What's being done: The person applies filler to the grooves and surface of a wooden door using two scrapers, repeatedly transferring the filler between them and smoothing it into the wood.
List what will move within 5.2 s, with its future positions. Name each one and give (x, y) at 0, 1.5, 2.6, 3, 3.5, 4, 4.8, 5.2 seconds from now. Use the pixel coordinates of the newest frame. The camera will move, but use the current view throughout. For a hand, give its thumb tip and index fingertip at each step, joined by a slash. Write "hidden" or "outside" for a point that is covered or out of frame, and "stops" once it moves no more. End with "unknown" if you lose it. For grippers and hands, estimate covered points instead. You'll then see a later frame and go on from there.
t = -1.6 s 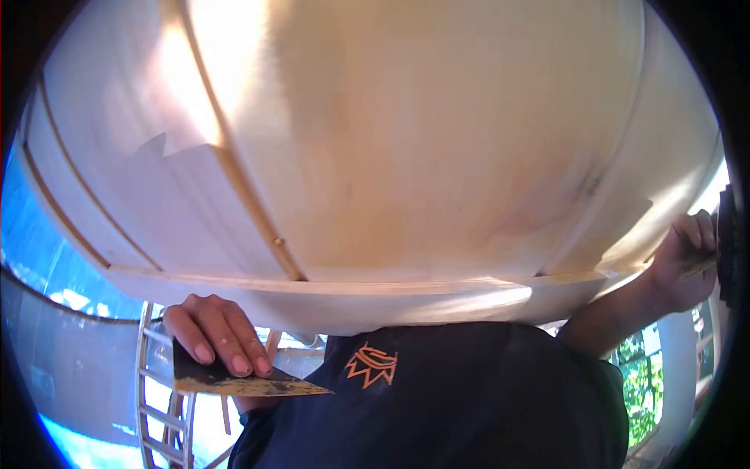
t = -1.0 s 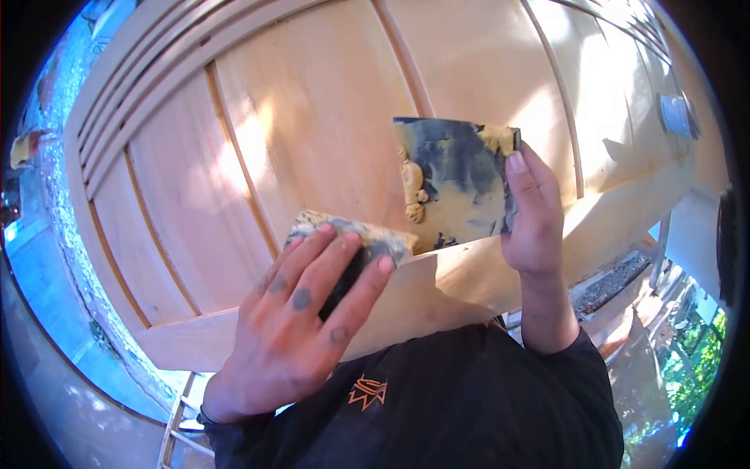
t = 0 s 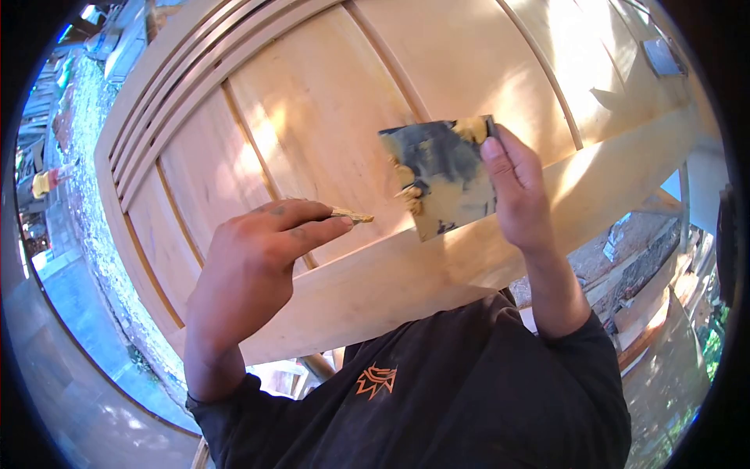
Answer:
black scraper with filler-smeared edge: (333, 215) (406, 208) (401, 190) (388, 189) (430, 176) (466, 166) (398, 172) (402, 165)
wide scraper loaded with yellow filler: (443, 174) (547, 172) (553, 166) (551, 164) (583, 165) stops
left hand: (294, 250)/(337, 232) (404, 242)/(438, 219) (399, 224)/(432, 214) (388, 221)/(413, 216) (479, 143)/(479, 161) (489, 155)/(475, 173) (402, 222)/(421, 211) (408, 216)/(424, 205)
right hand: (488, 137)/(466, 135) (585, 168)/(570, 151) (593, 171)/(582, 152) (594, 172)/(584, 154) (608, 178)/(597, 154) (611, 178)/(602, 152) (609, 174)/(603, 153) (611, 174)/(606, 148)

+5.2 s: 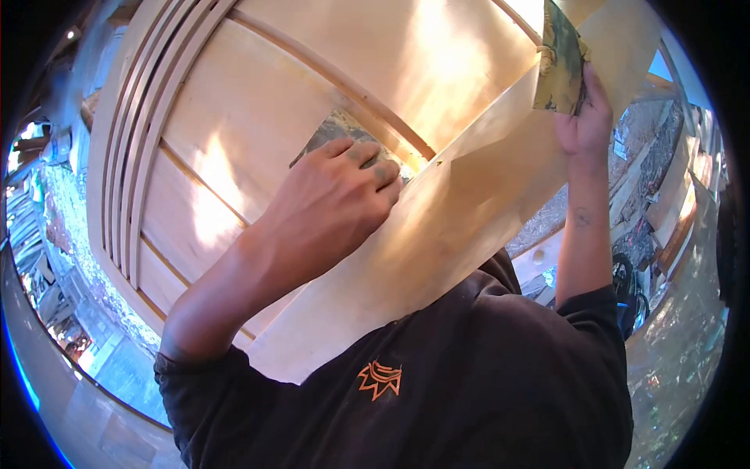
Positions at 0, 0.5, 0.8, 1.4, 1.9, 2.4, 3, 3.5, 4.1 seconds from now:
black scraper with filler-smeared edge: (345, 150) (269, 229) (323, 140) (293, 204) (287, 208) (270, 227) (303, 188) (268, 202) (265, 260)
left hand: (372, 203)/(388, 182) (293, 267)/(312, 245) (364, 199)/(367, 194) (313, 254)/(322, 239) (311, 260)/(317, 245) (302, 267)/(307, 249) (327, 244)/(338, 225) (301, 252)/(316, 223) (285, 293)/(296, 279)

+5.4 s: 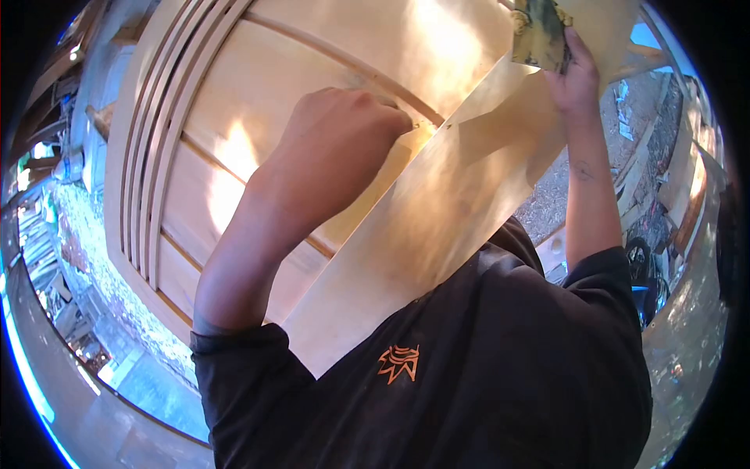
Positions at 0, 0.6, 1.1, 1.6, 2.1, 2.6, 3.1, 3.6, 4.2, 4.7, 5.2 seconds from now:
black scraper with filler-smeared edge: (396, 117) (397, 110) (416, 145) (303, 196) (295, 199) (280, 238) (268, 247) (189, 229) (238, 272) (254, 294) (392, 345)
wide scraper loaded with yellow filler: (540, 33) (540, 33) (542, 37) (543, 30) (547, 28) (547, 29) (545, 27) (535, 47) (420, 176) (390, 231) (429, 215)
left hand: (356, 139)/(394, 129) (358, 120)/(390, 109) (380, 139)/(410, 140) (323, 236)/(339, 229) (320, 242)/(333, 232) (303, 274)/(317, 256) (293, 277)/(308, 255) (192, 242)/(188, 213) (221, 290)/(216, 258) (253, 328)/(228, 286) (349, 366)/(333, 304)
right hand: (573, 31)/(558, 15) (579, 24)/outside (580, 22)/outside (574, 34)/(559, 11) (572, 29)/(558, 14) (571, 29)/(558, 12) (568, 28)/(554, 13) (563, 44)/(546, 30) (468, 140)/(425, 126) (445, 197)/(399, 173) (462, 176)/(421, 171)

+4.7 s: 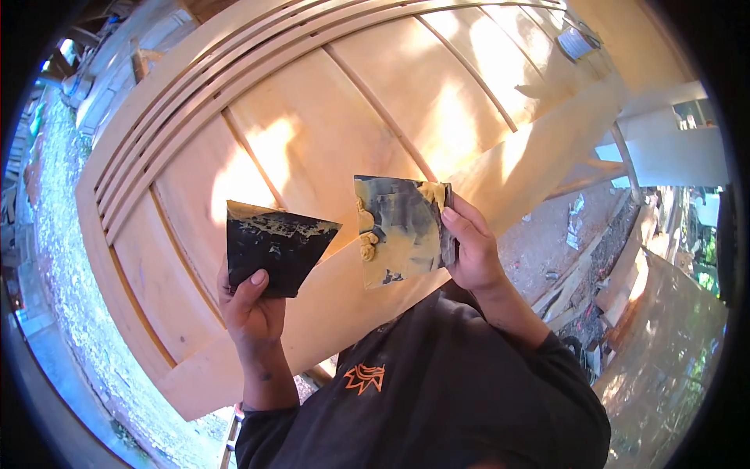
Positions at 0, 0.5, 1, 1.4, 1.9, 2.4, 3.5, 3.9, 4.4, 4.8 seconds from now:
black scraper with filler-smeared edge: (275, 246) (425, 269) (463, 286) (457, 279) (449, 267) (332, 270) (382, 248) (326, 258) (310, 254) (359, 245)
wide scraper loaded with yellow filler: (403, 229) (444, 211) (437, 218) (425, 212) (425, 206) (436, 190) (426, 174) (428, 222) (431, 208) (415, 211)
left hand: (260, 277)/(250, 232) (404, 268)/(389, 234) (439, 279)/(438, 264) (432, 274)/(432, 256) (417, 263)/(402, 233) (336, 302)/(308, 281) (370, 275)/(383, 245) (318, 277)/(258, 236) (310, 272)/(297, 261) (356, 289)/(380, 232)
right hand: (449, 209)/(420, 192) (470, 189)/(440, 189) (472, 204)/(436, 203) (460, 201)/(423, 200) (446, 213)/(418, 203) (464, 175)/(427, 153) (457, 166)/(430, 142) (454, 193)/(414, 176) (455, 191)/(426, 167) (435, 197)/(416, 179)

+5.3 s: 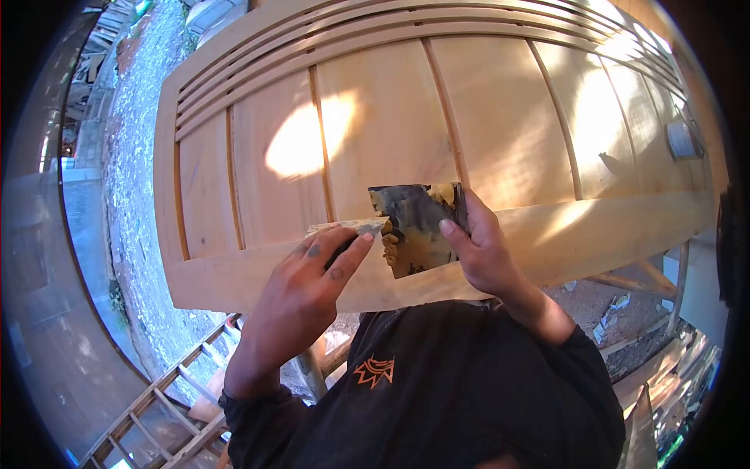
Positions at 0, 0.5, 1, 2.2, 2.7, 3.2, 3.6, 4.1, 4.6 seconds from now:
black scraper with filler-smeared edge: (349, 237) (339, 234) (315, 185) hidden hidden (313, 121) (321, 70) (337, 222) (335, 106)
wide scraper loaded with yellow filler: (417, 226) (415, 225) (461, 207) (492, 198) (492, 197) (492, 198) (493, 196) (494, 196) (494, 204)
left hand: (325, 273)/(366, 236) (327, 263)/(368, 240) (292, 215)/(316, 182) (300, 189)/(327, 168) (299, 219)/(326, 207) (313, 137)/(334, 115) (305, 73)/(326, 64) (321, 225)/(347, 209) (325, 118)/(339, 112)
right hand: (443, 219)/(436, 196) (438, 219)/(429, 197) (484, 204)/(474, 181) (514, 201)/(510, 181) (514, 199)/(509, 181) (514, 198)/(511, 179) (514, 201)/(510, 181) (515, 201)/(511, 180) (513, 212)/(510, 189)

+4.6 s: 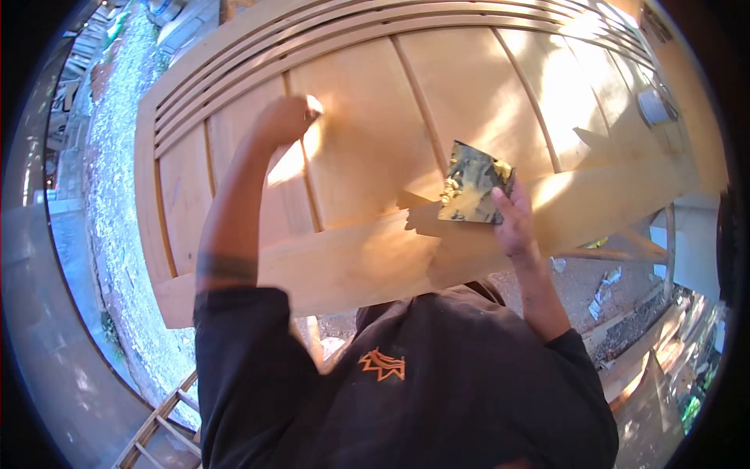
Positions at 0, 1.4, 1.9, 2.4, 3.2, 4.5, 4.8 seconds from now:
black scraper with filler-smeared edge: (312, 108) (369, 296) (397, 275) (253, 202) (271, 79) (279, 173) (282, 225)
wide scraper loaded with yellow filler: (476, 185) (422, 244) (435, 236) (423, 186) (449, 194) stops
left hand: (303, 120)/(316, 114) (364, 328)/(393, 290) (378, 312)/(408, 278) (239, 225)/(256, 191) (258, 90)/(273, 80) (282, 183)/(298, 165) (281, 241)/(303, 219)
right hand: (496, 191)/(490, 170) (446, 238)/(431, 210) (455, 229)/(444, 206) (447, 183)/(438, 161) (467, 200)/(471, 179) (469, 203)/(466, 185) (470, 205)/(467, 186)

